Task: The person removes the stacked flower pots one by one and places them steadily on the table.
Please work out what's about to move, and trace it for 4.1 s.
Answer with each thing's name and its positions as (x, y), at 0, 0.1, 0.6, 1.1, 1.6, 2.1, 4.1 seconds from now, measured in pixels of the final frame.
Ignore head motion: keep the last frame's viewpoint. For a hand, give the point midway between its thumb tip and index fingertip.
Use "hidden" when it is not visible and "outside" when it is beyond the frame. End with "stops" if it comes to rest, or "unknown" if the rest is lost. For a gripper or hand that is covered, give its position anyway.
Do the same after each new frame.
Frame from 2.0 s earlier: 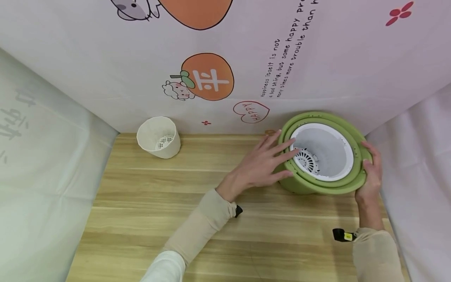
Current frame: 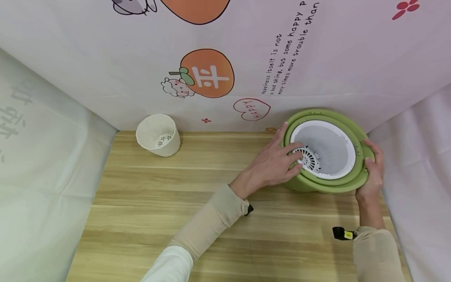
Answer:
white plastic flower pot with slotted base: (322, 151) (322, 151) (322, 150) (323, 150) (321, 150) (323, 148) (333, 141)
left hand: (306, 160) (307, 160) (305, 161) (310, 162) (307, 166) (308, 166) (315, 165)

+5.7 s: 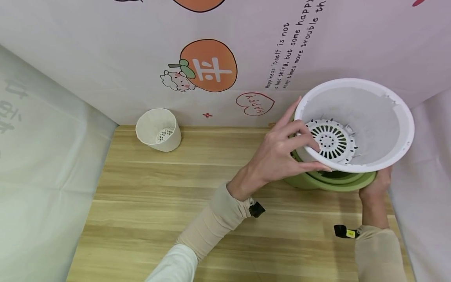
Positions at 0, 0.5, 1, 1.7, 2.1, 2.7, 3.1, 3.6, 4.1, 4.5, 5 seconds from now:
white plastic flower pot with slotted base: (352, 128) (344, 123) (334, 117) (307, 111) (295, 108) (269, 105) (261, 108) (253, 110) (244, 113) (238, 115) (231, 120)
left hand: (326, 161) (322, 159) (313, 157) (292, 150) (283, 147) (262, 140) (257, 142) (251, 143) (244, 144) (241, 145) (235, 148)

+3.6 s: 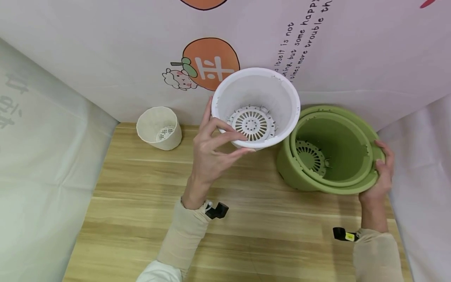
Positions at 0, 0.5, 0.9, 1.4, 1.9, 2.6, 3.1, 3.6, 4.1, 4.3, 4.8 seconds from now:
white plastic flower pot with slotted base: (255, 110) (245, 113) (240, 115) (233, 119) (225, 123) (215, 128) (208, 130) (206, 130) (204, 131) stops
left hand: (252, 144) (246, 145) (242, 145) (237, 148) (229, 149) (222, 152) (215, 152) (214, 152) (212, 152) stops

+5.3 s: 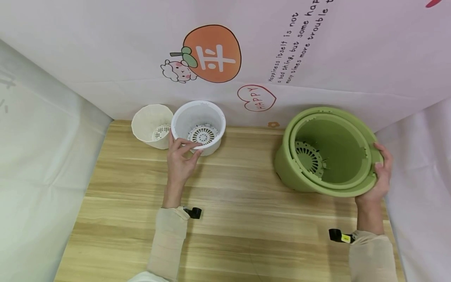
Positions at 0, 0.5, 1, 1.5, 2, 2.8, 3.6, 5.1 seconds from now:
left hand: (205, 148) (205, 147) (206, 142) (211, 140) (225, 141) (254, 144) (289, 155) (306, 163)

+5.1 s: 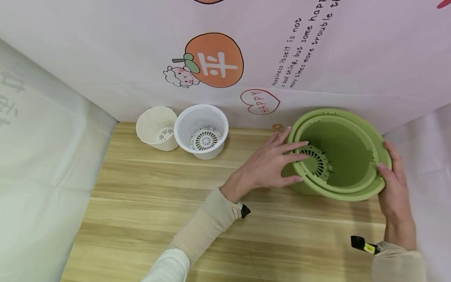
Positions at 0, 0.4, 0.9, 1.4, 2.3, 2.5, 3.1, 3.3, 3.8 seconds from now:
left hand: (311, 168) (313, 170) (315, 172) (315, 174) (316, 174) (316, 175) (314, 175) stops

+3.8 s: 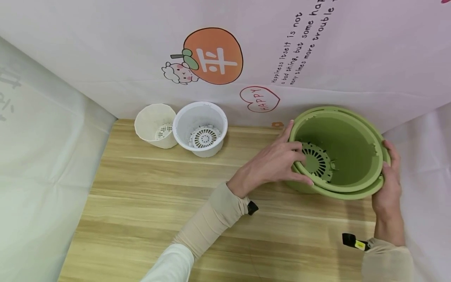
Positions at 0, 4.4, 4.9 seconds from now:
green plastic flower pot: (337, 151) (361, 120) (345, 117)
left hand: (312, 176) (330, 159) (315, 151)

